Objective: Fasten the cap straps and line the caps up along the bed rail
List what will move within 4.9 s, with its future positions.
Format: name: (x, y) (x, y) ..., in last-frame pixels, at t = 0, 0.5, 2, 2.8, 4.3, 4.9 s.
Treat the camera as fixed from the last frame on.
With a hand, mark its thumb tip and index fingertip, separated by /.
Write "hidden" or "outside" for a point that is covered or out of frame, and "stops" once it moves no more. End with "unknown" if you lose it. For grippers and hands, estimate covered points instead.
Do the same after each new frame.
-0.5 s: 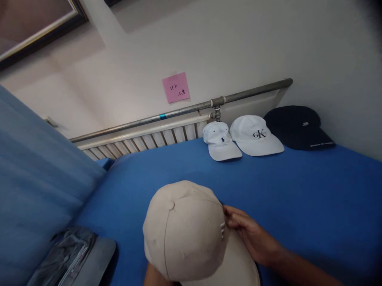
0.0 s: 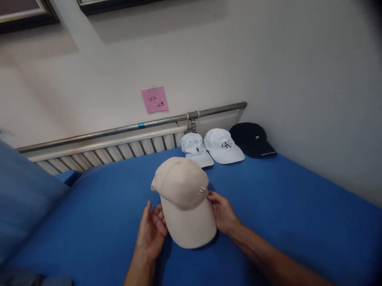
beige baseball cap: (184, 200) (163, 181) (170, 158) stops
gray embroidered baseball cap: (33, 280) (33, 280) (33, 280) (33, 280) (205, 206) (194, 204)
left hand: (155, 201)/(166, 202) (155, 204)/(151, 194) (169, 171)/(159, 169) (167, 180)/(162, 175) (160, 202)/(161, 198) (186, 225)/(190, 209)
right hand: (208, 197)/(206, 196) (190, 178)/(186, 179) (191, 180)/(188, 178) (186, 186)/(185, 184) (221, 187)/(217, 185) (196, 208)/(192, 207)

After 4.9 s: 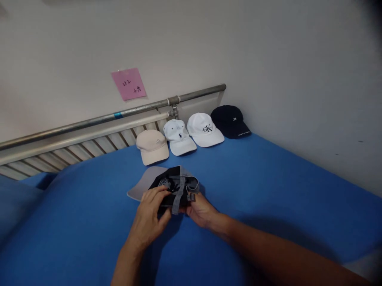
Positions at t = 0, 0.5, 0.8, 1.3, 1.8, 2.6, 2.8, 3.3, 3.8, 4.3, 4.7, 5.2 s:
gray embroidered baseball cap: (165, 186) (161, 194) (158, 196) (158, 204) (160, 208) (157, 210) (158, 210) stops
left hand: (169, 206)/(172, 192) (172, 213)/(176, 212) (177, 219)/(183, 213) (172, 220)/(171, 214) (166, 214)/(171, 208) (160, 217)/(160, 207) (162, 216)/(161, 212) (166, 216)/(166, 214) (170, 214)/(164, 215) (168, 215)/(168, 213) (169, 213)/(168, 211) (167, 210)/(167, 210)
right hand: (176, 190)/(174, 189) (196, 186)/(195, 192) (174, 207)/(162, 207) (174, 211)/(175, 216) (191, 181)/(187, 179) (179, 198)/(184, 200) (176, 194)/(180, 194) (172, 199)/(175, 199) (171, 201)/(173, 202) (172, 202)/(173, 204) (170, 208)/(171, 206) (175, 202)/(175, 198)

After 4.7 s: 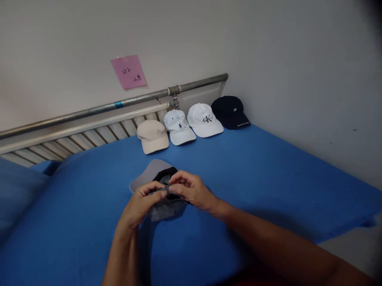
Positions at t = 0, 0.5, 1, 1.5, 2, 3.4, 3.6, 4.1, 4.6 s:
left hand: (168, 192)/(167, 191) (166, 190)/(167, 190) (167, 193)/(166, 198) (167, 194)/(165, 199) (164, 194)/(164, 198) (166, 197)/(165, 194) (169, 194)/(168, 193) stops
right hand: (169, 187)/(170, 185) (173, 182)/(174, 179) (172, 194)/(171, 191) (175, 195)/(172, 189) (176, 195)/(171, 186) (172, 188)/(170, 189) stops

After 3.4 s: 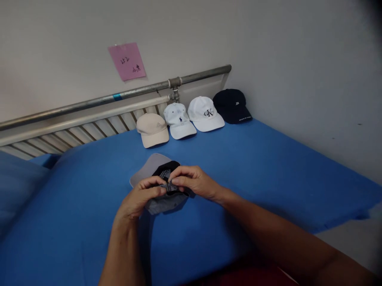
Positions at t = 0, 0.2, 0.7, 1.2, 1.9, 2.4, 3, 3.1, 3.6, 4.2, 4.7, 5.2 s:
gray embroidered baseball cap: (160, 182) (160, 182) (160, 182) (160, 181) (160, 182) (160, 182) (160, 181) (160, 182) (161, 181) (163, 184) (160, 193) (156, 214)
left hand: (166, 189)/(165, 187) (169, 187)/(168, 185) (170, 186)/(166, 186) (169, 185)/(167, 184) (170, 187)/(169, 182) (167, 184)/(166, 179) (166, 184)/(166, 183) (167, 183)/(165, 184) (163, 183)/(159, 186) (164, 194)/(166, 191) (148, 206)/(152, 199) unknown
right hand: (172, 181)/(170, 182) (171, 183)/(174, 181) (174, 183)/(175, 181) (171, 183)/(173, 181) (173, 183)/(172, 182) (169, 191)/(166, 180) (172, 188)/(168, 182) (172, 189)/(167, 183) (175, 186)/(171, 181) (178, 181)/(172, 175) (180, 210)/(173, 193) (191, 201)/(183, 199)

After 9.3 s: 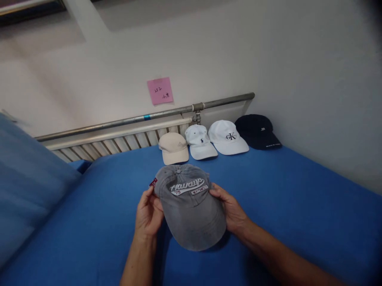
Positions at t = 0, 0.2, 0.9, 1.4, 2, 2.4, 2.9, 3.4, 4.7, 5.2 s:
gray embroidered baseball cap: (190, 204) (192, 208) (190, 208) (188, 210) (127, 180) (144, 145) (148, 154) stops
left hand: (154, 186)/(156, 179) (163, 188)/(164, 183) (155, 186)/(159, 182) (166, 227)/(162, 217) (109, 194)/(106, 181) (134, 155)/(132, 149) (138, 165)/(136, 162) (147, 170)/(144, 159) (147, 167)/(146, 159) (143, 177)/(135, 170)
right hand: (208, 190)/(205, 184) (210, 195)/(203, 186) (209, 195)/(202, 184) (202, 192)/(196, 181) (172, 194)/(170, 196) (169, 200)/(167, 202) (167, 205)/(164, 204) stops

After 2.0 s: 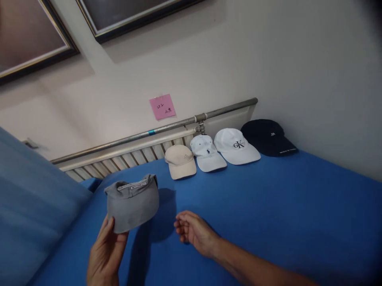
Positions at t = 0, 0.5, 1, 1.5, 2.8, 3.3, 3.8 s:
gray embroidered baseball cap: (133, 203) (149, 161) (154, 170) (155, 169) (157, 168) (156, 171) (156, 171)
left hand: (115, 218)/(113, 203) (140, 172)/(138, 166) (144, 181)/(143, 179) (154, 186)/(151, 175) (153, 183)/(153, 174) (150, 194)/(142, 187) (159, 205)/(152, 200)
right hand: (180, 214)/(179, 216) (177, 222)/(175, 223) (176, 227)/(173, 226) (177, 230)/(172, 228) (176, 232)/(171, 229) (176, 229)/(170, 226) (196, 228)/(192, 223)

